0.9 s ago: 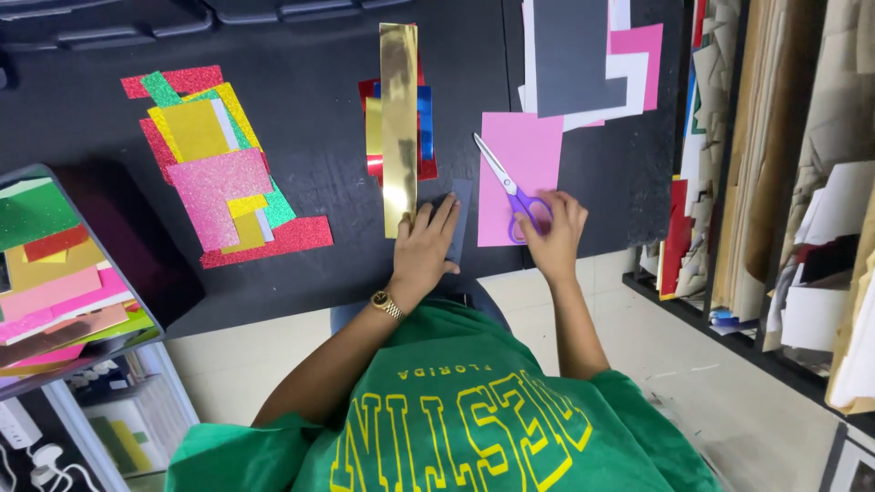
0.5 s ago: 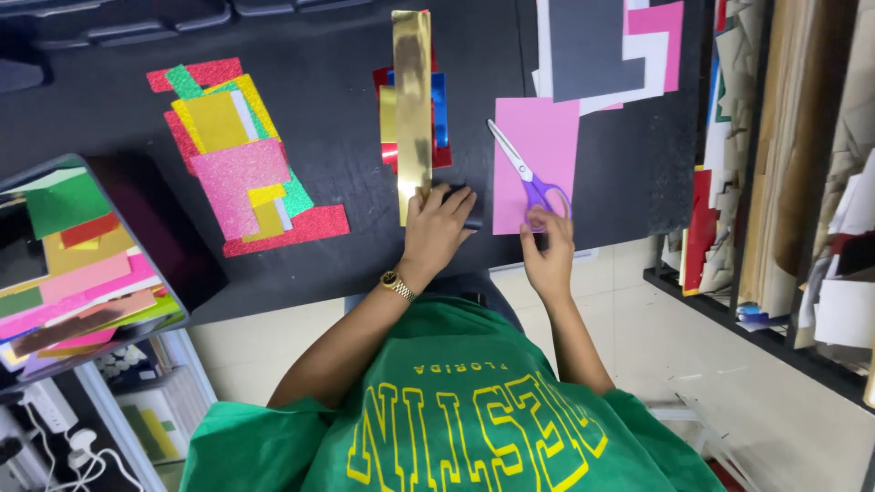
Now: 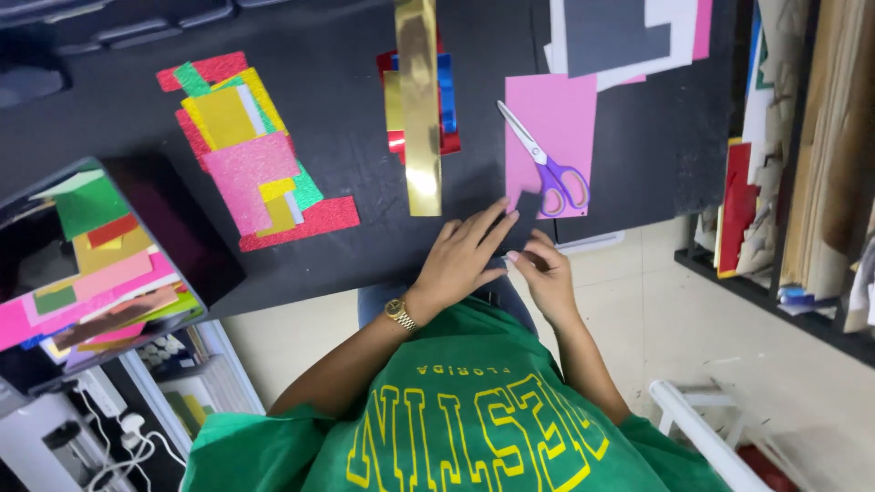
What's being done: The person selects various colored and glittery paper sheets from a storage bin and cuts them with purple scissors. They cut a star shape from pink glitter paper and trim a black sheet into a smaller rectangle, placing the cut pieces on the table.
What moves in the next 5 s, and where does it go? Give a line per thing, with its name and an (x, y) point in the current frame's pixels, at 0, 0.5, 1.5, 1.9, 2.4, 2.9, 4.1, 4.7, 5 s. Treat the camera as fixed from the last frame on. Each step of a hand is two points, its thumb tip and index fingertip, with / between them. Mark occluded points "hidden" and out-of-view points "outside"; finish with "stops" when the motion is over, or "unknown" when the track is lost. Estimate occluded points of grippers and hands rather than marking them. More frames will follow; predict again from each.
small dark paper strip: (520, 228) (601, 254) hidden hidden hidden hidden hidden hidden hidden
purple scissors: (544, 164) (544, 164) (544, 180) (592, 216) (584, 192) (583, 190) (575, 192) stops
plain pink paper sheet: (550, 145) (550, 145) (551, 151) (567, 75) outside outside stops
glossy black sheet: (34, 250) (34, 250) (34, 250) (34, 250) (34, 250) (34, 250) outside (122, 286) (141, 311)
left hand: (501, 267)/(515, 212) (526, 245)/(540, 194) (545, 128)/(541, 82) (532, 12)/(550, 18) outside (319, 176)/(320, 153) (38, 287)/outside (26, 415)/outside (64, 365)/(42, 330)
right hand: (513, 253)/(516, 249) (591, 259)/(592, 261) (553, 202)/(572, 177) (603, 229)/(618, 224) (594, 205)/(606, 200) (574, 210)/(583, 212) (389, 254)/(390, 242) (145, 312)/(136, 299) (177, 309)/(174, 301)

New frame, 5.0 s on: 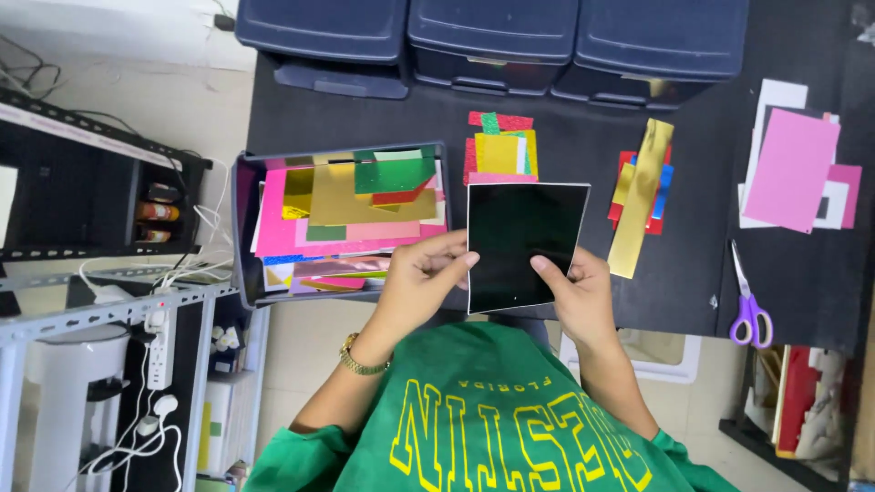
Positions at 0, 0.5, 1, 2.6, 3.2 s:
purple scissors: (746, 298) (746, 298) (746, 298) (745, 303) (740, 280)
glossy black sheet: (524, 246) (598, 284) (824, 305) hidden hidden
green glitter and red paper bunch: (394, 175) (394, 175) (394, 175) (406, 168) (435, 191)
left hand: (471, 262)/(474, 230) (579, 272)/(593, 256) (679, 251)/(686, 216) (407, 192)/(399, 168) (404, 201)/(421, 202)
right hand: (537, 256)/(537, 250) (627, 269)/(635, 267) (831, 313)/(848, 312) (754, 308)/(742, 329) (566, 233)/(558, 217)

